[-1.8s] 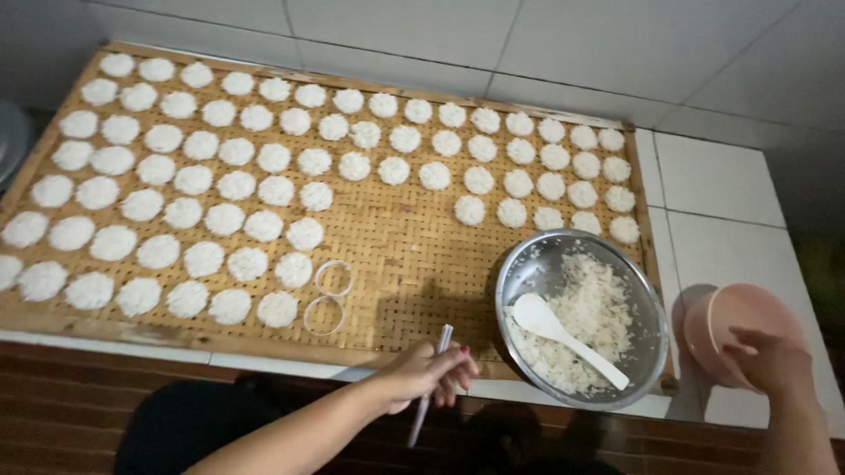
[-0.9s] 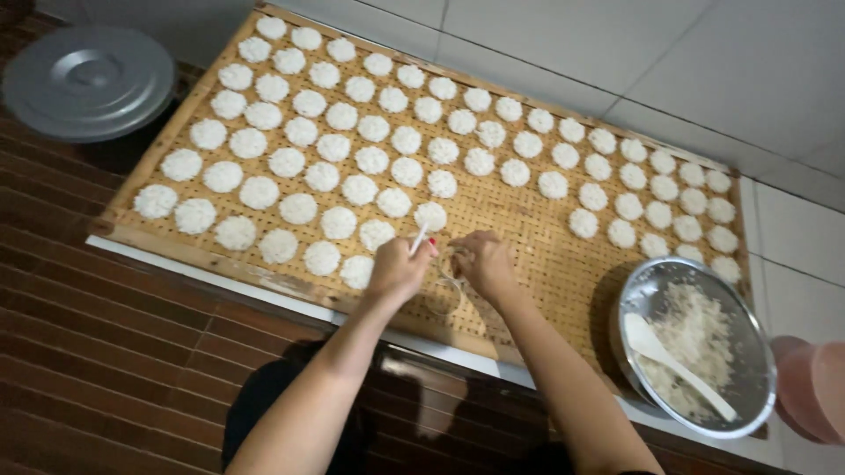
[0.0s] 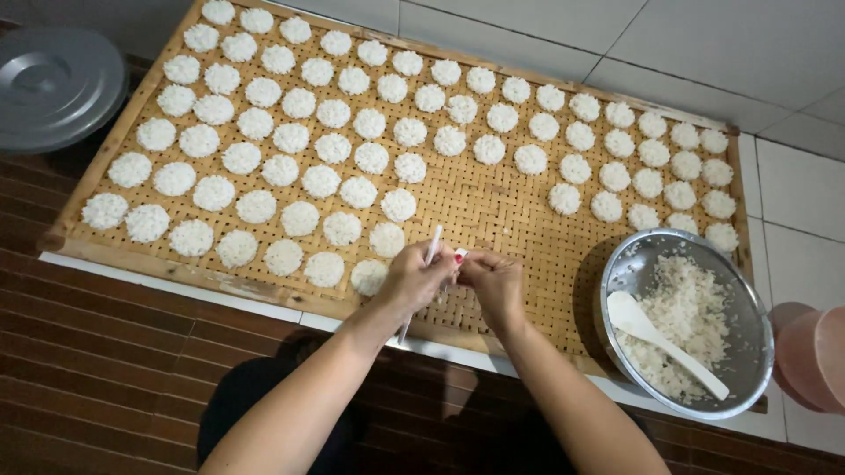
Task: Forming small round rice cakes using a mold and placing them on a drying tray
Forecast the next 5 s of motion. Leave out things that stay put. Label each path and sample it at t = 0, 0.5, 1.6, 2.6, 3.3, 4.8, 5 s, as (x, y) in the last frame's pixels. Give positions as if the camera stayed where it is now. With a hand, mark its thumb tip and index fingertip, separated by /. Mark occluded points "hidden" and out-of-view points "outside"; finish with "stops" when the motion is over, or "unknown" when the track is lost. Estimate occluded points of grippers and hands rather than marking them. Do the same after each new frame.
white rice paddle: (659, 340) (659, 340) (659, 340) (659, 340) (659, 340) (659, 340) (698, 370)
white chopstick: (420, 281) (391, 235) (385, 229) (381, 229) (384, 225) (429, 241) (458, 253)
white chopstick: (422, 281) (394, 235) (388, 229) (384, 228) (386, 224) (432, 241) (460, 253)
white ring mold: (458, 260) (416, 222) (406, 218) (404, 219) (407, 218) (414, 296) (414, 296)
white ring mold: (407, 294) (407, 294) (407, 294) (407, 294) (408, 296) (451, 302) (451, 302)
left hand: (453, 263)/(454, 271) (416, 234)/(417, 244) (407, 231)/(411, 239) (404, 233)/(405, 242) (405, 228)/(409, 240) (446, 260)/(438, 257) (484, 272)/(476, 265)
right hand: (454, 262)/(455, 257) (432, 284)/(435, 277) (420, 296)/(415, 304) (498, 246)/(499, 239) (423, 290)/(414, 286) (473, 292)/(489, 287) (605, 297)/(612, 292)

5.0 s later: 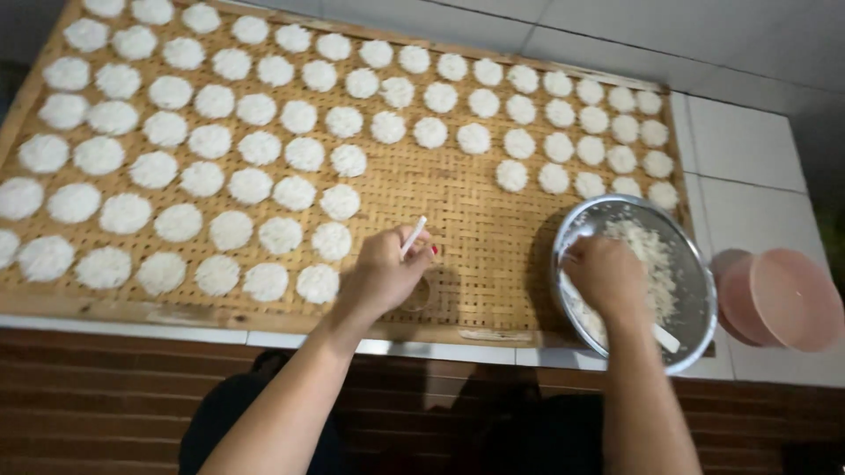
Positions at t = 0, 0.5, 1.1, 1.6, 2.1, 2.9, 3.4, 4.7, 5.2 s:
white rice paddle: (654, 331) (659, 272) (643, 282) (608, 273) (615, 295) (615, 298) (470, 266) (398, 266) (405, 259)
white chopstick: (411, 240) (514, 285) (554, 300) (550, 299) (545, 299) (475, 272) (357, 232) (336, 274) (341, 277)
white chopstick: (413, 240) (517, 286) (557, 301) (552, 300) (548, 299) (477, 272) (359, 229) (338, 273) (345, 273)
left hand: (439, 258)/(432, 250) (531, 297)/(537, 272) (571, 310)/(563, 259) (577, 314)/(564, 262) (570, 311)/(558, 263) (499, 218)/(503, 242) (362, 196)/(379, 225) (365, 250)/(360, 271) (368, 253)/(365, 274)
right hand: (565, 266)/(572, 260) (669, 317)/(667, 287) (652, 317)/(664, 309) (614, 303)/(611, 288) (632, 323)/(625, 309) (651, 326)/(639, 312) (506, 291)/(497, 278) (432, 289)/(428, 274) (439, 284)/(437, 270)

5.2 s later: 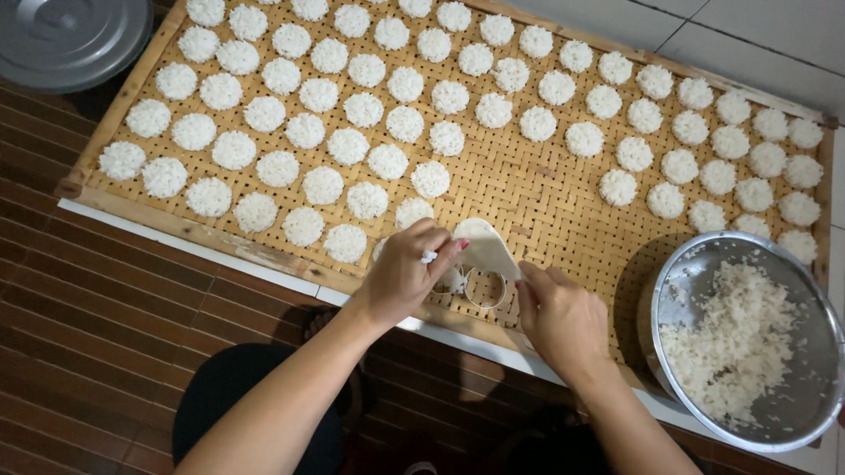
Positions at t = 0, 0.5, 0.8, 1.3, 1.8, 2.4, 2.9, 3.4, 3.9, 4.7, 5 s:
white rice paddle: (494, 253) (488, 264) (525, 255) (703, 316) (701, 348) stops
white chopstick: (428, 257) (427, 249) (427, 247) (440, 239) (460, 239) (411, 245) (424, 253) (426, 251) (421, 249) (440, 266) (435, 260)
white chopstick: (432, 255) (431, 245) (431, 243) (447, 239) (467, 238) (519, 247) (513, 254) stops
left hand: (461, 239)/(451, 260) (462, 230)/(442, 261) (465, 228)/(442, 257) (470, 218)/(460, 249) (502, 236)/(481, 263) (441, 221)/(430, 243) (458, 242)/(439, 263) (457, 241)/(434, 264) (456, 240)/(434, 263) (477, 266)/(459, 278) (472, 256)/(451, 271)
right hand: (522, 287)/(522, 271) (520, 297)/(518, 281) (571, 299)/(565, 286) (737, 350)/(744, 349) (495, 290)/(505, 241) (522, 244)/(508, 244) (515, 251)/(508, 249) (511, 252)/(502, 253) (521, 245)/(510, 245) (517, 250)/(508, 253) (518, 251)/(512, 253)

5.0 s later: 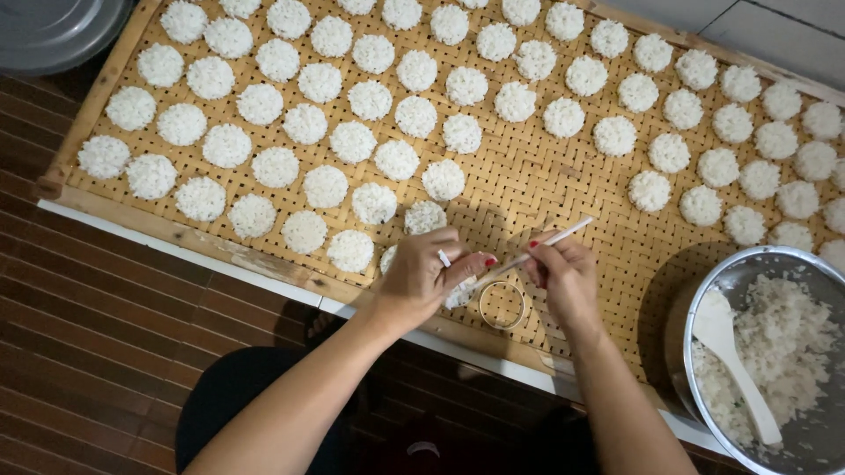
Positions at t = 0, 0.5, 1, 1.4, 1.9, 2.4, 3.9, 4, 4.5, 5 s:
white chopstick: (446, 261) (430, 256) (437, 244) (431, 241) (429, 239) (427, 236) (433, 237) (433, 237) (436, 237) (441, 237)
white chopstick: (535, 251) (514, 258) (512, 256) (529, 247) (531, 248) (530, 252) (519, 251) (526, 255) (532, 257) (514, 261)
left hand: (487, 259)/(464, 272) (463, 232)/(431, 262) (477, 232)/(447, 261) (469, 227)/(440, 262) (466, 224)/(441, 258) (464, 223)/(441, 254) (466, 223)/(443, 255) (465, 223)/(442, 255) (476, 226)/(446, 260) (479, 228)/(450, 260)
right hand: (536, 247)/(529, 249) (517, 251)/(508, 255) (518, 247)/(509, 248) (529, 242)/(522, 241) (539, 241)/(526, 242) (530, 247)/(521, 246) (514, 248)/(504, 251) (532, 246)/(520, 249) (534, 249)/(521, 250) (515, 252)/(502, 258)

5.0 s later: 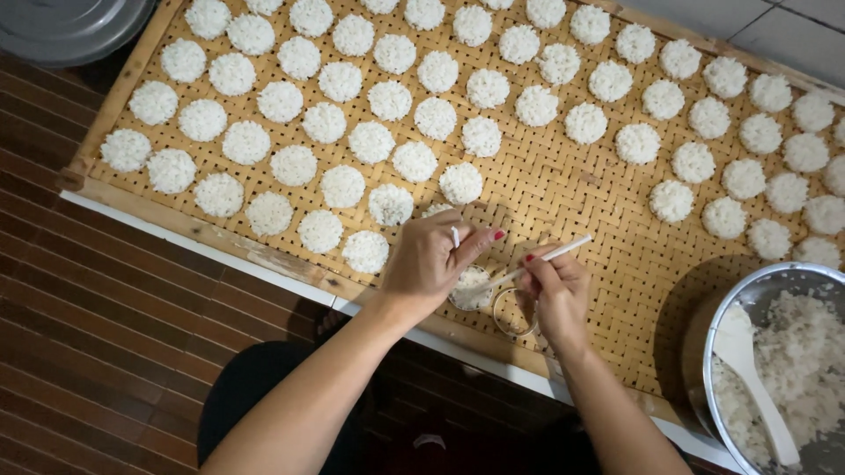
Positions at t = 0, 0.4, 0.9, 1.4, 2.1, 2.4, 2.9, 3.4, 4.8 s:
white chopstick: (531, 265) (550, 266) (554, 261) (550, 251) (551, 252) (551, 255) (551, 259) (555, 256) (565, 256)
left hand: (497, 232)/(466, 263) (500, 232)/(466, 263) (499, 231)/(465, 265) (495, 231)/(464, 264) (495, 228)/(463, 263) (493, 226)/(463, 261) (496, 219)/(468, 256) (494, 228)/(466, 259) (489, 217)/(461, 252)
right hand: (531, 256)/(519, 261) (555, 252)/(546, 256) (562, 248)/(551, 253) (553, 243)/(543, 246) (557, 242)/(548, 246) (563, 244)/(554, 246) (564, 245)/(554, 249) (560, 242)/(551, 248) (564, 248)/(553, 254)

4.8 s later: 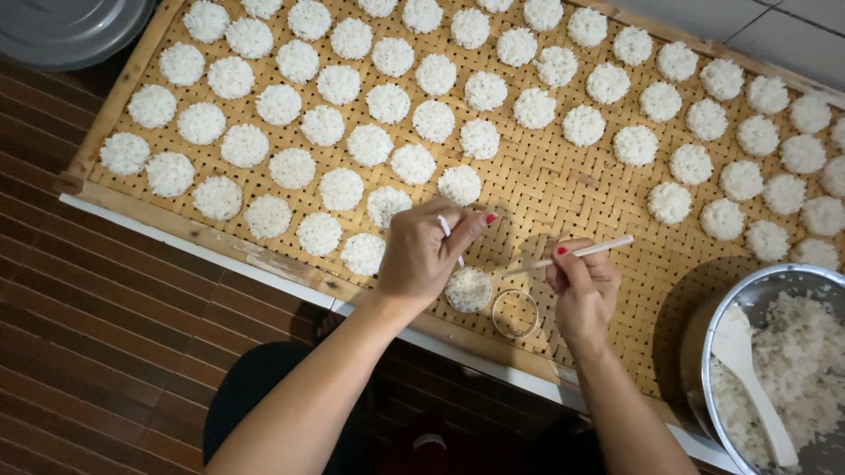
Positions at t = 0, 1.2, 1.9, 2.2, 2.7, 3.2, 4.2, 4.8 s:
white chopstick: (565, 256) (544, 253) (550, 253) (550, 252) (559, 253) (524, 269) (527, 265) (535, 267)
right hand: (564, 249)/(553, 254) (549, 246)/(537, 250) (554, 243)/(545, 245) (557, 242)/(551, 244) (570, 245)/(562, 247) (524, 258)/(512, 262) (531, 255)/(519, 259) (542, 255)/(530, 257)

